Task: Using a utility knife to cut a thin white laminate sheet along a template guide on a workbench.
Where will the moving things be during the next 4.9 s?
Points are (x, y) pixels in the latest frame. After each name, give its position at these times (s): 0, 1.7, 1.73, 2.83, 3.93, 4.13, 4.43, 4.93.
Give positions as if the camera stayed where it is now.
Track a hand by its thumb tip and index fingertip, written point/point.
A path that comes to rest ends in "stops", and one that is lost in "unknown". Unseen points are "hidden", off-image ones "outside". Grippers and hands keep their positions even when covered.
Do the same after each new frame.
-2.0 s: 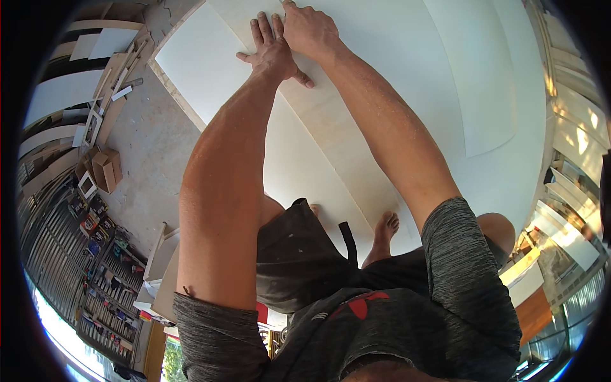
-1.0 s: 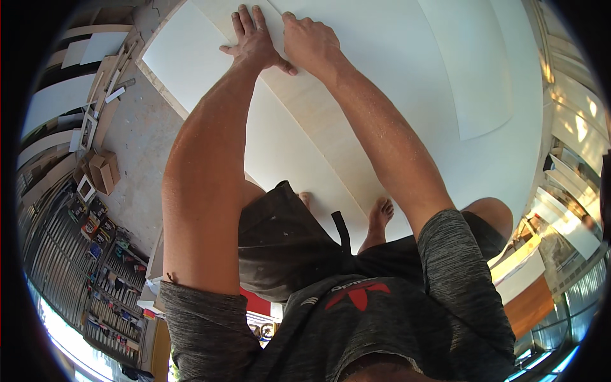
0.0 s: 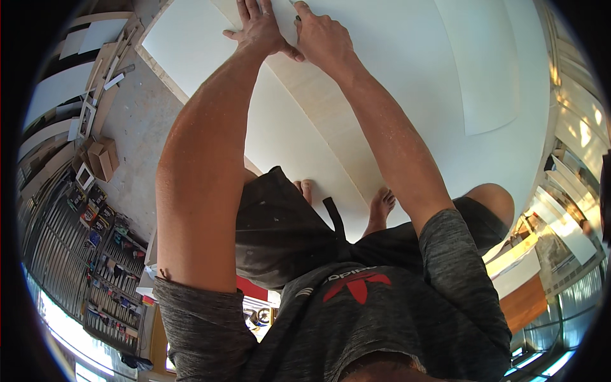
utility knife: (297, 16) (298, 13) (296, 13) (321, 45) (334, 61) outside outside outside
right hand: (297, 33)/(309, 9) (298, 22)/(305, 11) (297, 21)/(304, 10) (323, 56)/(330, 43) (333, 63)/(336, 49) outside outside (291, 3)/outside

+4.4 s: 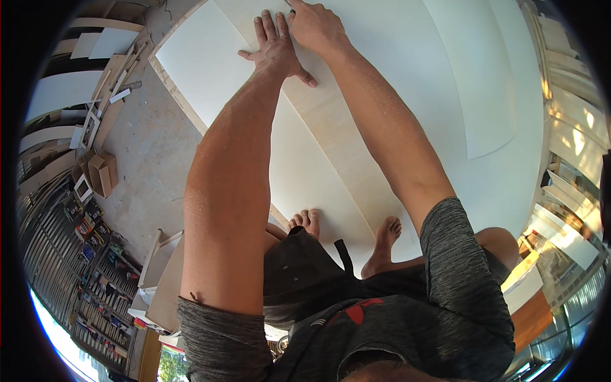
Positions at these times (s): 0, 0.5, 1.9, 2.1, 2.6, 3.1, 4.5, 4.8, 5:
utility knife: (291, 10) (300, 23) (328, 67) (327, 62) (346, 101) (378, 113) hidden (475, 137) (372, 157)
left hand: (310, 82)/(284, 14) (315, 86)/(282, 17) (306, 88)/(272, 17) (306, 80)/(270, 9) (301, 80)/(269, 10) (299, 74)/(270, 9) (332, 135)/(311, 60) (340, 138)/(321, 61) (325, 140)/(304, 64)
right hand: (297, 11)/outside (304, 29)/(310, 10) (329, 77)/(334, 64) (332, 78)/(336, 65) (348, 110)/(351, 93) (374, 126)/(379, 110) (508, 39)/(504, 37) (474, 152)/(476, 145) (375, 162)/(380, 148)

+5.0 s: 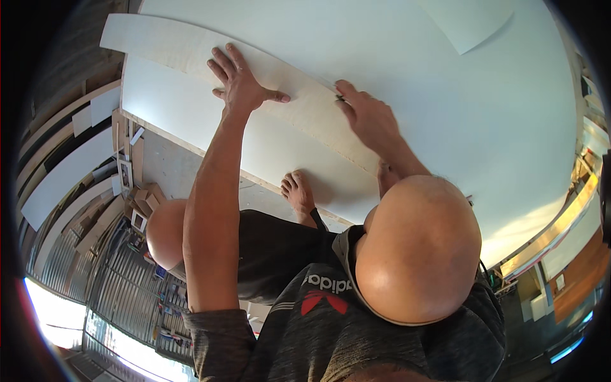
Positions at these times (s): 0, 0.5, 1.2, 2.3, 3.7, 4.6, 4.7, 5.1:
utility knife: (339, 96) (317, 83) (322, 86) (357, 112) (331, 82) (337, 97) (339, 99) (351, 109)
right hand: (344, 100)/(344, 83) (321, 91)/(317, 73) (329, 93)/(323, 77) (368, 122)/(356, 104) (337, 90)/(331, 69) (345, 105)/(339, 85) (350, 108)/(342, 88) (368, 120)/(354, 101)

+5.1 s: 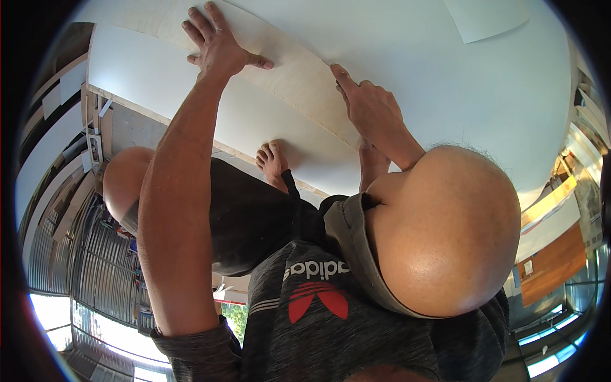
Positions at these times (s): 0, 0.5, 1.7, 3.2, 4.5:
utility knife: (336, 80) (355, 99) (292, 43) (341, 64) (342, 84)
right hand: (354, 94)/(340, 72) (372, 114)/(358, 88) (313, 61)/(297, 36) (346, 80)/(340, 54) (362, 101)/(345, 76)

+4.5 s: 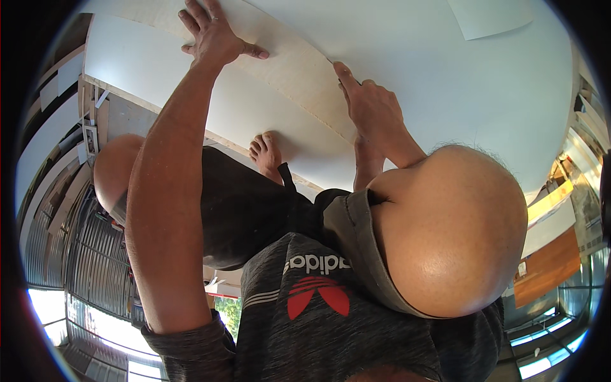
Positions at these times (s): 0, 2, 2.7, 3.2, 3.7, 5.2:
utility knife: (338, 76) (339, 80) (362, 99) (288, 32) (310, 53) (359, 99)
right hand: (358, 94)/(342, 69) (357, 96)/(343, 72) (367, 117)/(368, 80) (301, 44)/(293, 22) (317, 63)/(312, 39) (367, 128)/(366, 88)

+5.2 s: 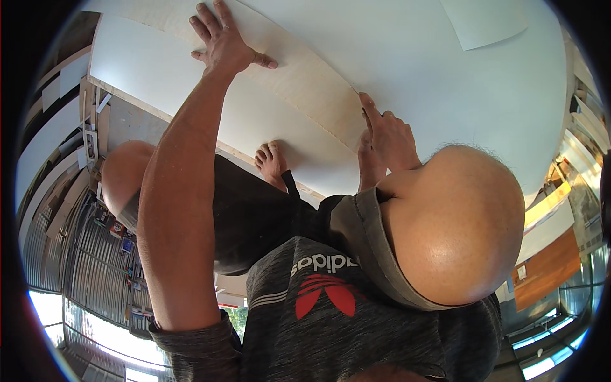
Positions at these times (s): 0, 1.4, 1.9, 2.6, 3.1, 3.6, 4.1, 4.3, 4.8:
utility knife: (363, 109) (329, 76) (348, 96) (361, 85) (304, 50) (301, 54) (333, 81) (342, 92) (349, 100)
right hand: (370, 137)/(369, 99) (336, 85)/(332, 63) (367, 113)/(351, 85) (361, 115)/(360, 79) (313, 62)/(307, 38) (308, 63)/(305, 43) (341, 92)/(337, 71) (352, 104)/(346, 82) (361, 114)/(352, 90)

